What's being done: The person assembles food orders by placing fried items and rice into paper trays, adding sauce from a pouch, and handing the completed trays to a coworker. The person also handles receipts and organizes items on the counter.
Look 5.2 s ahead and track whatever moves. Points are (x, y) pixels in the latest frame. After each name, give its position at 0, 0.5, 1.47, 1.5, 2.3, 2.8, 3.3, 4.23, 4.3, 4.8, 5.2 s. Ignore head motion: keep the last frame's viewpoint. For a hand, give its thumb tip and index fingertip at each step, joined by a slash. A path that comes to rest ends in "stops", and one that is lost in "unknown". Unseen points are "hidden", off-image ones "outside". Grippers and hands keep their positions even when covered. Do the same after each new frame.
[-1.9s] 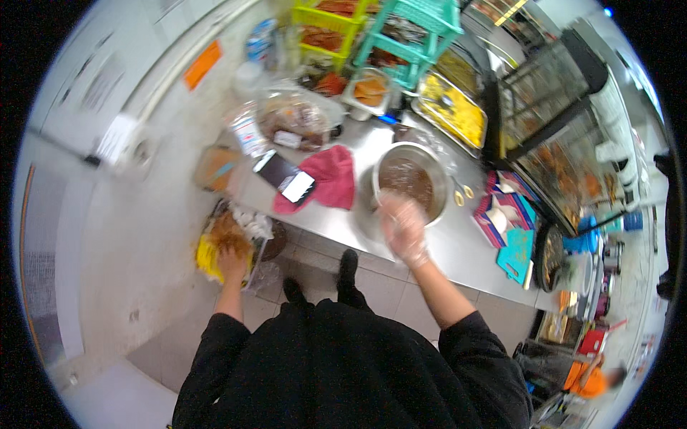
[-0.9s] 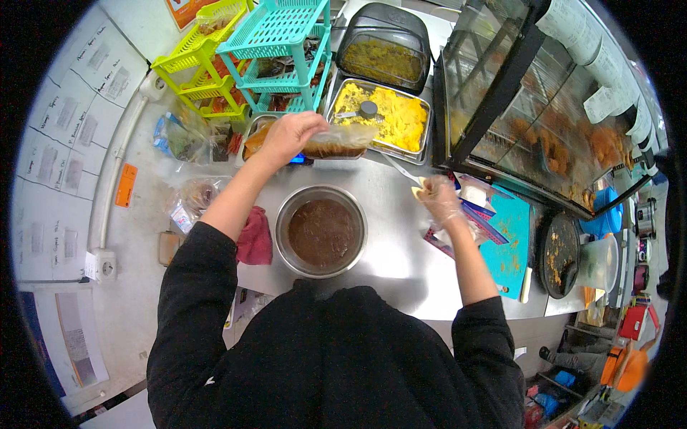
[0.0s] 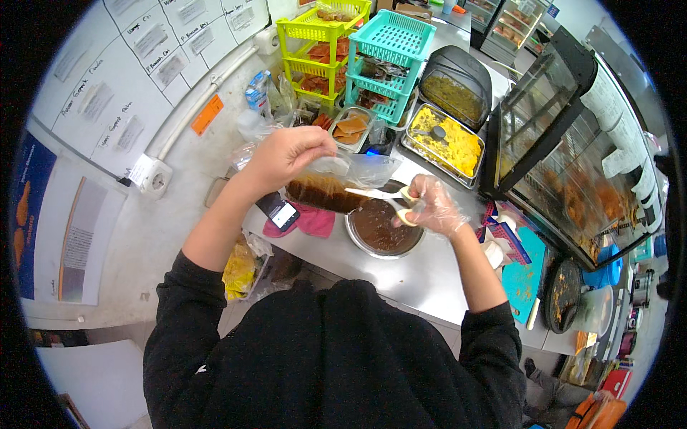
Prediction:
scissors with cream handles: (386, 197) (343, 217) (323, 199) (323, 196) (331, 225) stops
large clear pouch of brown sauce: (333, 184) (293, 204) (283, 191) (283, 190) (306, 219) (420, 275) (429, 266) (430, 212) (431, 209) (417, 195) (421, 204)
left hand: (325, 149)/(326, 150) (289, 165)/(291, 167) (284, 164)/(288, 168) (284, 164)/(287, 168) (308, 183)/(314, 186) (426, 235)/(426, 241) (417, 226)/(418, 230) (386, 195)/(385, 200) (383, 196)/(382, 200) (375, 197)/(373, 201) (388, 172)/(389, 173)
right hand: (398, 223)/(418, 197) (339, 239)/(362, 230) (311, 211)/(332, 212) (311, 211)/(331, 211) (326, 270)/(336, 254) (416, 305)/(429, 300) (455, 288)/(454, 288) (478, 212)/(476, 194) (474, 203)/(472, 182) (441, 173)/(426, 157) (458, 210)/(450, 197)

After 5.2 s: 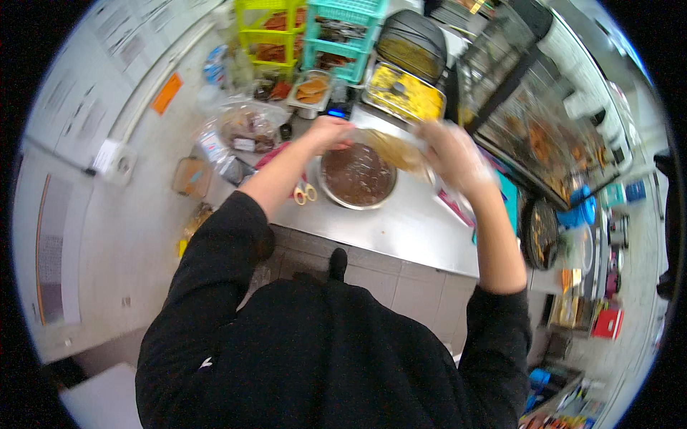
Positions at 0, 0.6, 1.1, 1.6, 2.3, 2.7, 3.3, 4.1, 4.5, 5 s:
large clear pouch of brown sauce: (392, 150) (211, 232) (196, 245) (196, 245) (196, 245) (208, 245) (203, 250) stops
small clear plastic scrap: hidden hidden hidden (350, 95) (211, 216) (219, 250) hidden hidden hidden hidden
left hand: (353, 126)/(355, 128) (169, 237)/(167, 231) (222, 216)/(212, 205) (243, 179)/(234, 173) (191, 246)/(190, 248) (198, 267)/(189, 261) (286, 175)/(279, 161) (245, 196)/(238, 184) (249, 208)/(241, 205) (306, 250)/(315, 254)
right hand: (431, 147)/(422, 136) (253, 262)/(239, 253) (327, 95)/(334, 86) (348, 90)/(347, 85) (226, 212)/(219, 204) (219, 258)/(219, 253) (321, 247)/(314, 238) (384, 238)/(382, 229) (386, 240)/(384, 230) (454, 238)/(456, 232)

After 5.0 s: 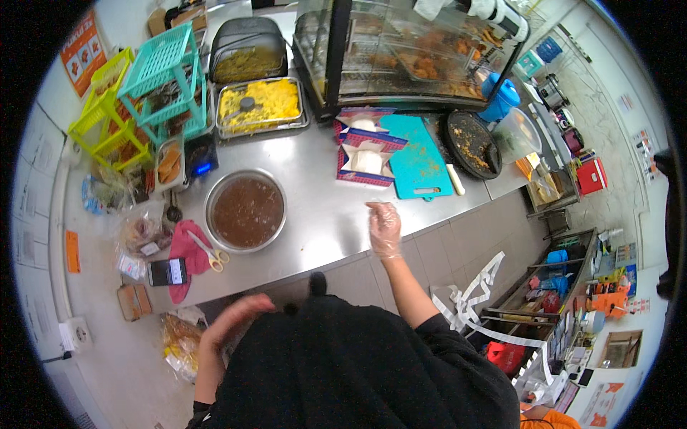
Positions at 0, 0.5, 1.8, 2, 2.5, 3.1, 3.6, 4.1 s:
printed order receipt: hidden (513, 20) (498, 48) (459, 63) (306, 158) (308, 147) (309, 142) (282, 160)
piece of fried chicken: hidden hidden (478, 53) (478, 53) (484, 58) (372, 126) stops
left hand: (240, 313)/(252, 310) (370, 176)/(367, 168) (481, 51)/(481, 34) (454, 69)/(446, 56) (332, 142)/(309, 137) (336, 142)/(324, 135) (330, 160)/(315, 148) (288, 151)/(271, 147)
right hand: (372, 213)/(370, 206) (467, 170)/(474, 163) (492, 95)/(493, 90) (474, 58)/(482, 51) (479, 61)/(481, 56) (367, 141)/(361, 126) (361, 135)/(371, 124) (472, 82)/(475, 78)

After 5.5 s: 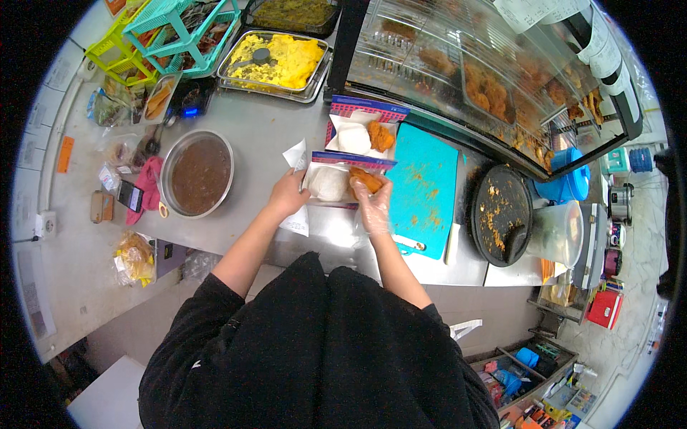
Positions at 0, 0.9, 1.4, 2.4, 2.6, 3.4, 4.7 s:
printed order receipt: (296, 188) (316, 166) (373, 191) (233, 141) (271, 233) hidden (247, 189)
piece of fried chicken: (365, 180) (358, 192) stops
sliding glass door of food warmer: (440, 64) (478, 79) (517, 95) (486, 76) stops
left hand: (305, 191)/(305, 170) (259, 144)/(314, 111) (336, 193)/(362, 128) (229, 197)/(239, 155) (247, 263)/(270, 241) (212, 245)/(221, 234) (240, 209)/(254, 176)
right hand: (354, 185)/(372, 177) (539, 126)/(542, 117) (566, 156)/(570, 148) (260, 76)/(277, 72) (177, 92)/(177, 87) (201, 62)/(208, 59) (353, 141)/(371, 128)

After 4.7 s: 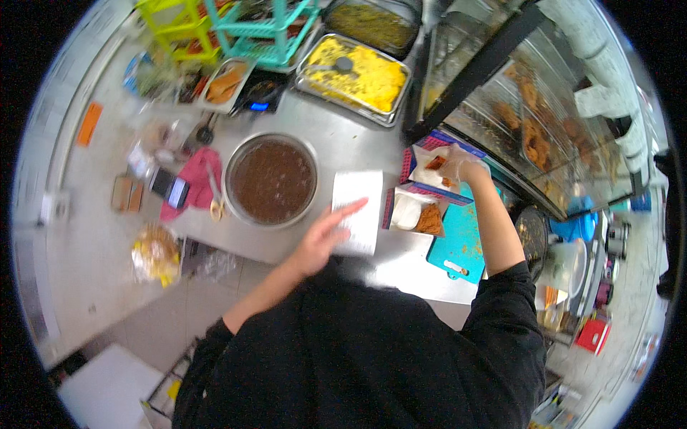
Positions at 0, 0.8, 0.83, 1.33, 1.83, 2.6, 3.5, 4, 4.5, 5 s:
scissors with cream handles: (216, 199) (216, 199) (216, 199) (216, 199) (216, 199) (216, 199) (231, 198) (239, 205) (215, 179) (213, 176)
printed order receipt: (356, 212) (348, 206) (343, 204) hidden hidden (251, 166) (146, 218) (142, 194) (140, 194) (151, 183)
small orange sauce sachet: hidden hidden hidden hidden hidden (330, 201) (143, 197) (147, 169) (155, 167) (168, 164)
small orange sauce sachet: hidden hidden hidden hidden hidden (337, 167) (142, 169) (160, 120) (187, 110) (207, 115)
small dark red sauce sachet: (435, 163) (413, 162) (412, 161) hidden hidden hidden hidden (424, 158) stops
left hand: (350, 233)/(363, 200) (291, 204)/(341, 164) (285, 202)/(336, 163) (313, 275)/(326, 264) (272, 255)/(278, 254) (284, 215)/(259, 178) (135, 193)/(137, 179) (139, 149)/(145, 136) (151, 145)/(163, 130) (170, 138)/(178, 124)
right hand: (432, 175)/(446, 164) (416, 166)/(418, 162) (415, 169)/(417, 164) (317, 47)/(320, 46) (301, 40)/(301, 38) (316, 163)/(313, 154) (228, 210)/(240, 214) (248, 210)/(254, 205) (216, 212)/(234, 199) (217, 205)/(234, 195)

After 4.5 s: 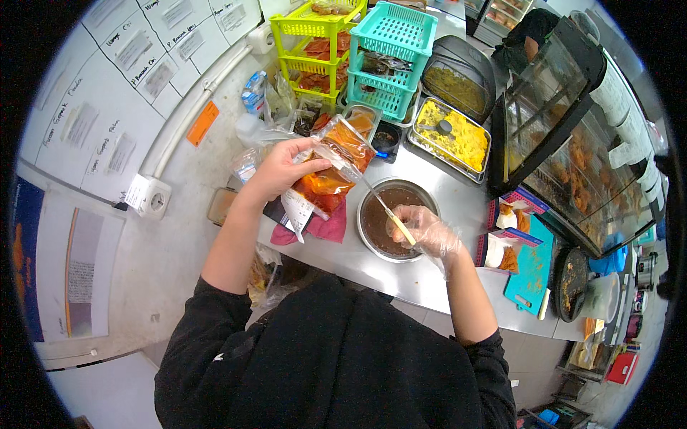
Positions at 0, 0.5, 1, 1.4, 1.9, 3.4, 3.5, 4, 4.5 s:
scissors with cream handles: (388, 210) (386, 207) (383, 196) (363, 186) (350, 219) (353, 225) stops
printed order receipt: (298, 209) (310, 202) (313, 193) (299, 189) (269, 188) (512, 206) (516, 207) (526, 212) (526, 207)
small orange sauce sachet: (323, 187) (336, 188) (340, 184) (328, 182) (296, 177) (496, 243) (483, 247) (470, 250) (480, 248)
small orange sauce sachet: (348, 144) (364, 153) (366, 145) (352, 159) (363, 185) hidden hidden hidden hidden
left hand: (329, 165)/(334, 155) (347, 165)/(349, 154) (356, 171)/(363, 153) (340, 175)/(346, 167) (304, 160)/(304, 160) (498, 145)/(512, 180) (504, 148)/(515, 181) (516, 155)/(526, 184) (517, 153)/(523, 178)
right hand: (387, 238)/(392, 230) (387, 233)/(393, 227) (382, 218)/(391, 216) (362, 201)/(371, 202) (344, 221)/(352, 236) (495, 246)/(497, 248) (482, 245)/(484, 244) (476, 254)/(473, 253) (479, 258)/(478, 255)

